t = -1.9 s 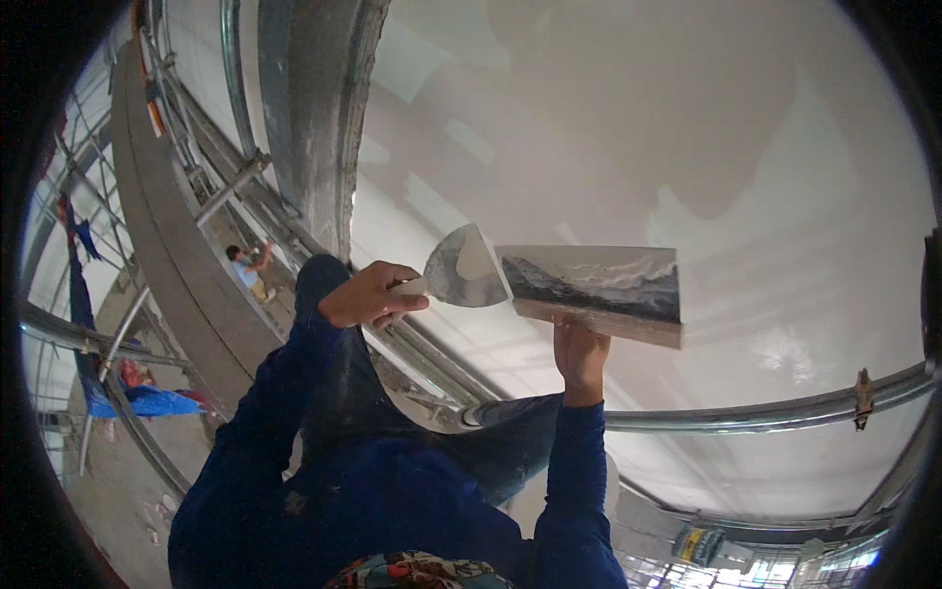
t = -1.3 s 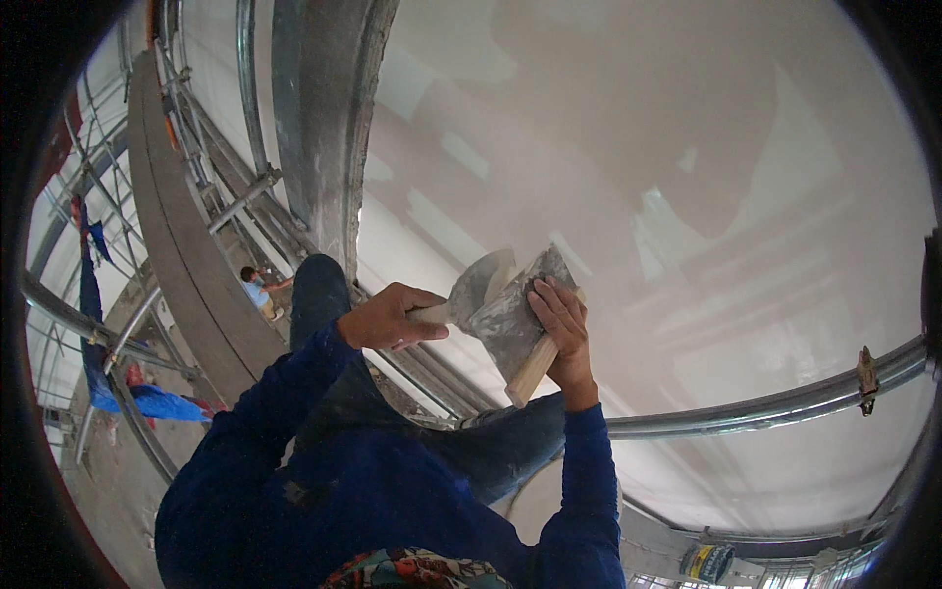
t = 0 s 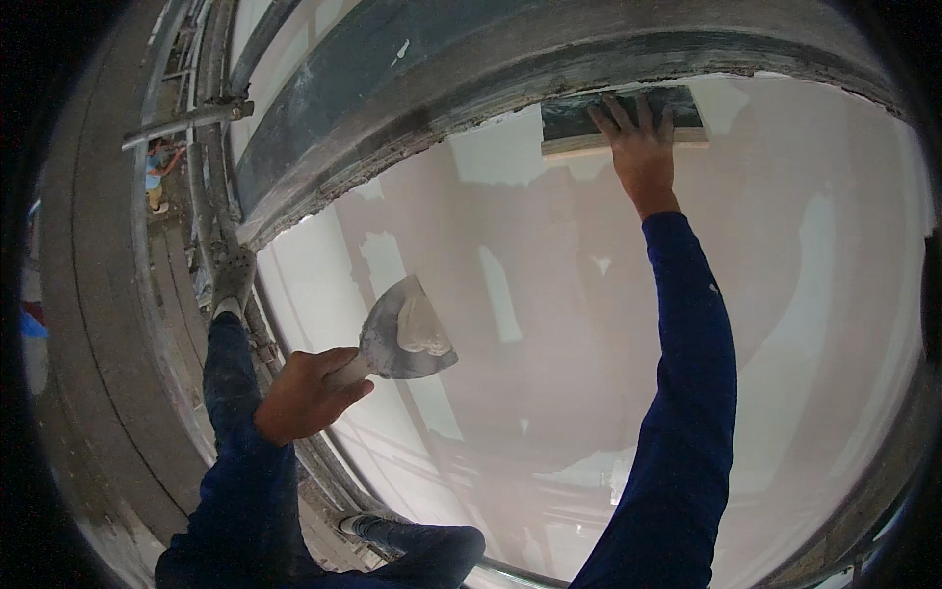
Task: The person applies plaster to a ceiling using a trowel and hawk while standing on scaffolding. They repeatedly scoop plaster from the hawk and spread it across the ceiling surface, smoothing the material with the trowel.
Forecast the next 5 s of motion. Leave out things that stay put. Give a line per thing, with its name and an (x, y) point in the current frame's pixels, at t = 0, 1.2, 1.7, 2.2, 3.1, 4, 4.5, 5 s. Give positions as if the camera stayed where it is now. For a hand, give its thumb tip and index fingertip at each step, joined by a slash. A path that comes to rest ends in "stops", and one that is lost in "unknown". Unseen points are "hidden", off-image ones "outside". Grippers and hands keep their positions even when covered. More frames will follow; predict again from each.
wide steel skimming blade with wooden grip: (621, 119) (636, 375) (619, 471) (499, 541) (630, 515) (523, 530) (531, 585) (609, 544)
metal putty knife: (397, 337) (361, 330) (343, 307) (404, 453) (283, 379) (417, 414) (367, 367) (309, 303)
left hand: (366, 384)/(360, 361) (335, 372)/(322, 355) (316, 331)/(304, 302) (368, 477)/(356, 469) (262, 431)/(248, 409) (385, 465)/(374, 415) (461, 491)/(495, 480) (286, 363)/(274, 327)
right hand: (619, 132)/(596, 106) (629, 391)/(621, 365) (610, 477)/(610, 461) (479, 547)/(490, 538) (612, 508)/(623, 519) (518, 533)/(525, 524) (542, 588)/(538, 567) (597, 547)/(601, 540)

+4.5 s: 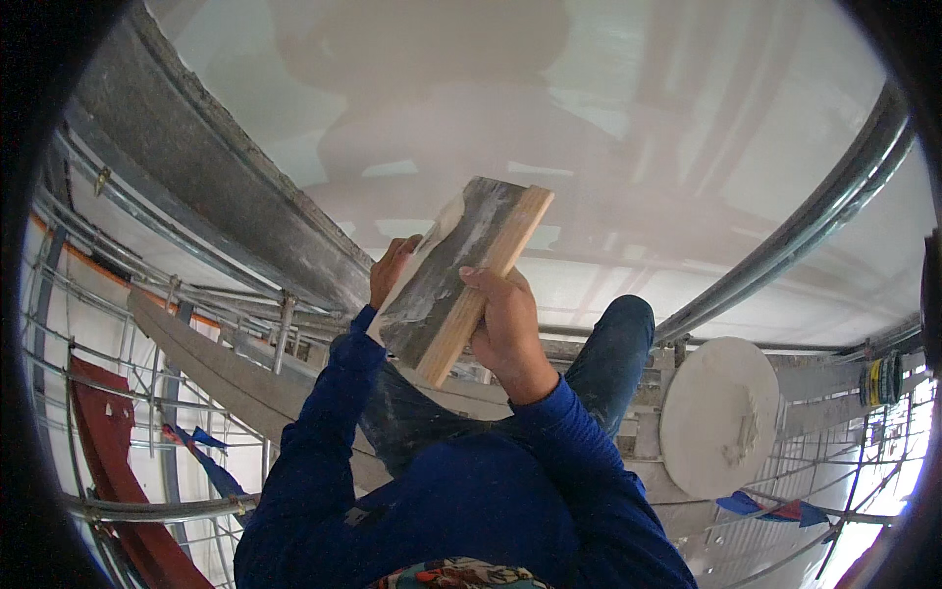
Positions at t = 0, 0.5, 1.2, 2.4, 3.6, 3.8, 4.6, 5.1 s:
wide steel skimming blade with wooden grip: (461, 277) (691, 137) (628, 68) (596, 61) (745, 137) (714, 120) (734, 191) (740, 195)
metal putty knife: (340, 273) (308, 286) (298, 321) (295, 321) (290, 322) (291, 325) (287, 328) (277, 329)
left hand: (422, 263)/(416, 235) (329, 310)/(324, 308) (312, 339)/(322, 349) (319, 336)/(319, 340) (304, 336)/(312, 349) (305, 341)/(313, 350) (306, 342)/(307, 344) (289, 343)/(296, 353)
right hand: (471, 271)/(465, 254) (670, 156)/(678, 144) (611, 83)/(647, 66) (574, 80)/(608, 49) (722, 156)/(748, 145) (688, 141)/(719, 129) (712, 204)/(737, 192) (719, 206)/(742, 195)

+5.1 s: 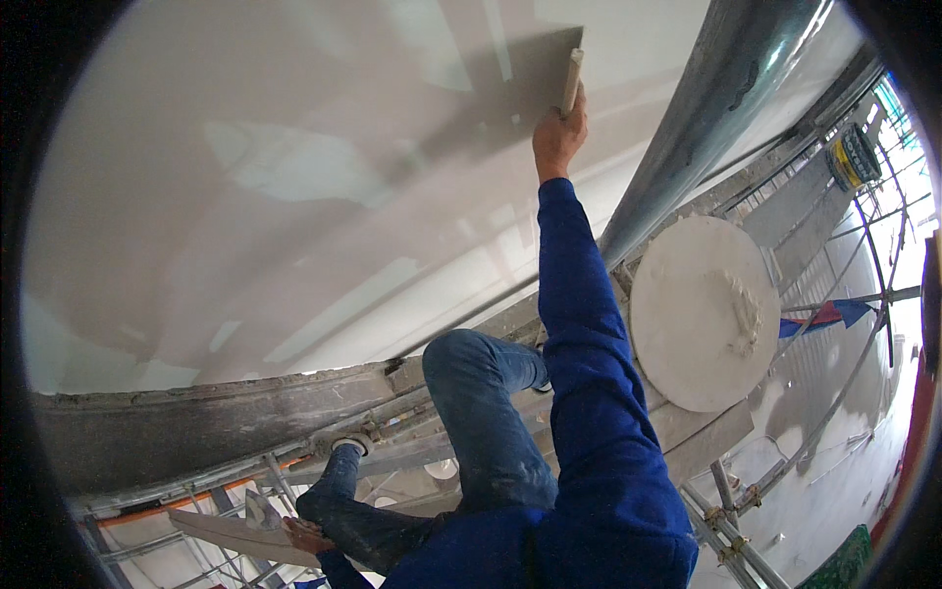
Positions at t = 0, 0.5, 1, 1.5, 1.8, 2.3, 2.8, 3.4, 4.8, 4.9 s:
wide steel skimming blade with wooden grip: (574, 81) (466, 104) (313, 273) (323, 550) (337, 439) (96, 376) (72, 369) (62, 306) (446, 314) (432, 378)
metal putty knife: (265, 514) (265, 516) (266, 480) (297, 474) (302, 501) (245, 421) (241, 425) (251, 422) (308, 415) (321, 428)
left hand: (280, 519)/(293, 518) (287, 522)/(290, 519) (291, 490)/(297, 486) (331, 517)/(337, 508) (321, 533)/(328, 519) (267, 436)/(279, 436) (262, 444)/(272, 444) (272, 433)/(281, 437) (326, 449)/(333, 446) (342, 465)/(343, 454)
right hand: (555, 113)/(577, 79) (452, 146)/(479, 105) (331, 313)/(322, 280) (349, 544)/(296, 552) (366, 430)/(314, 442) (102, 372)/(100, 386) (73, 368)/(78, 377) (62, 293)/(70, 320) (452, 339)/(453, 317) (438, 376)/(439, 357)

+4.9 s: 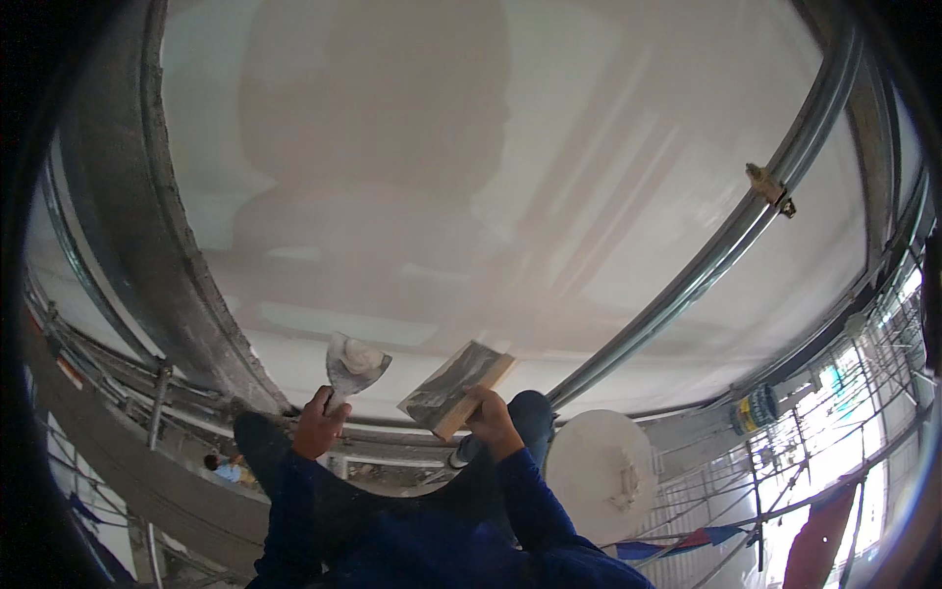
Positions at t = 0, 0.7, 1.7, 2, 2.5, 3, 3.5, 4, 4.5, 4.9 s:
wide steel skimming blade with wooden grip: (456, 389) (430, 383) (418, 117) (310, 48) (304, 49) (443, 62) (587, 115) (451, 316) (415, 316) (273, 128)
metal putty knife: (353, 368) (395, 345) (333, 326) (320, 309) (326, 316) (317, 343) (308, 350) (353, 340) (335, 370) (257, 313)
left hand: (347, 406)/(342, 402) (371, 376)/(377, 351) (333, 357)/(324, 345) (321, 341)/(312, 327) (322, 349)/(316, 335) (310, 370)/(304, 358) (302, 373)/(298, 364) (335, 370)/(342, 377) (311, 403)/(326, 399) (260, 336)/(270, 341)
right hand: (469, 387)/(466, 381) (449, 386)/(437, 379) (458, 157)/(433, 131) (317, 49)/(296, 54) (312, 45)/(289, 53) (463, 59)/(423, 62) (607, 122)/(574, 112) (456, 327)/(442, 306) (430, 317)/(395, 291) (295, 128)/(257, 127)

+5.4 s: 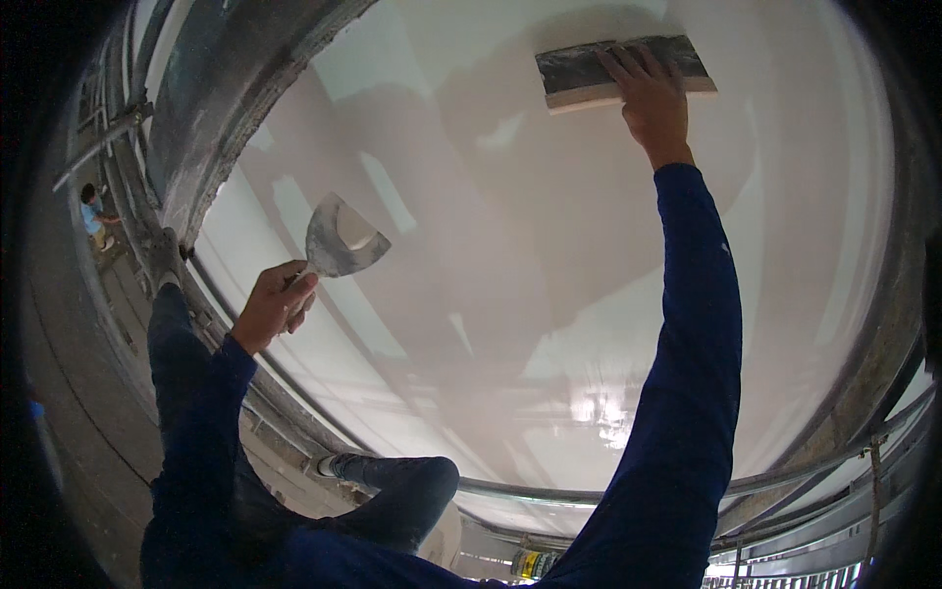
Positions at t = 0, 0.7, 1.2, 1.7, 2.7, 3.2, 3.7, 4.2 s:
wide steel skimming blade with wooden grip: (624, 74) (656, 309) (636, 414) (459, 422) (401, 451) (466, 470) (502, 467) (600, 454)
metal putty knife: (340, 241) (304, 250) (289, 242) (316, 264) (395, 370) (454, 398) (406, 393) (409, 400)
left hand: (315, 273)/(314, 286) (283, 273)/(280, 284) (267, 265)/(266, 277) (295, 287)/(285, 298) (366, 406)/(365, 391) (429, 410)/(429, 402) (394, 401)/(412, 383) (385, 426)/(367, 412)
right hand: (634, 86)/(604, 52) (661, 325)/(650, 297) (637, 422)/(635, 400) (483, 454)/(489, 421) (400, 460)/(393, 456) (477, 483)/(465, 462) (501, 483)/(495, 462) (576, 465)/(587, 454)

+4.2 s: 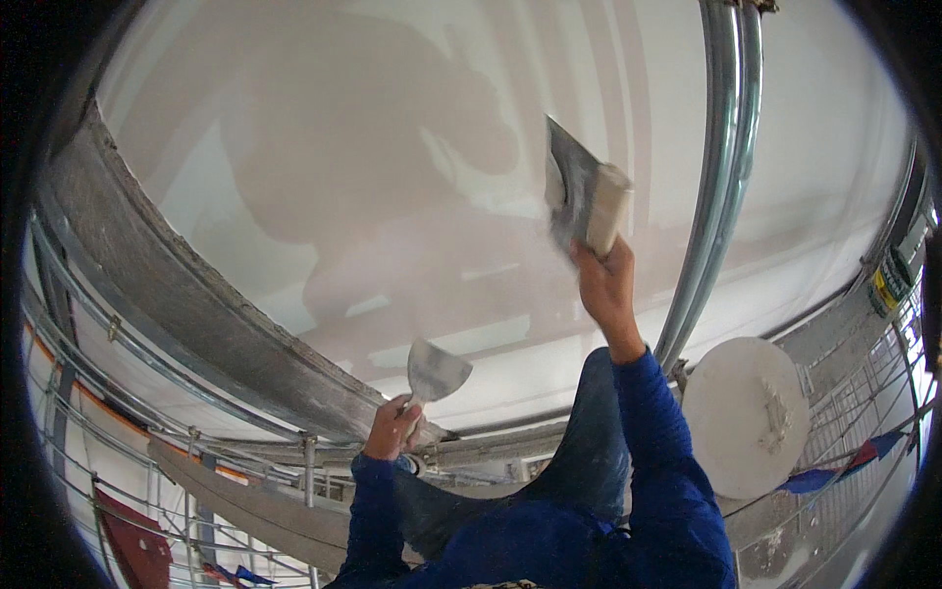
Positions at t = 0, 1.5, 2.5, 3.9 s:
wide steel skimming blade with wooden grip: (583, 199) (553, 102) (472, 392) (595, 66)
metal putty knife: (433, 375) (382, 448) (441, 371) (332, 443)
left hand: (418, 406)/(425, 406) (379, 475)/(382, 466) (436, 430)/(447, 413) (355, 466)/(340, 457)
right hand: (576, 244)/(572, 220) (565, 124)/(539, 92) (506, 388)/(459, 377) (586, 111)/(601, 93)

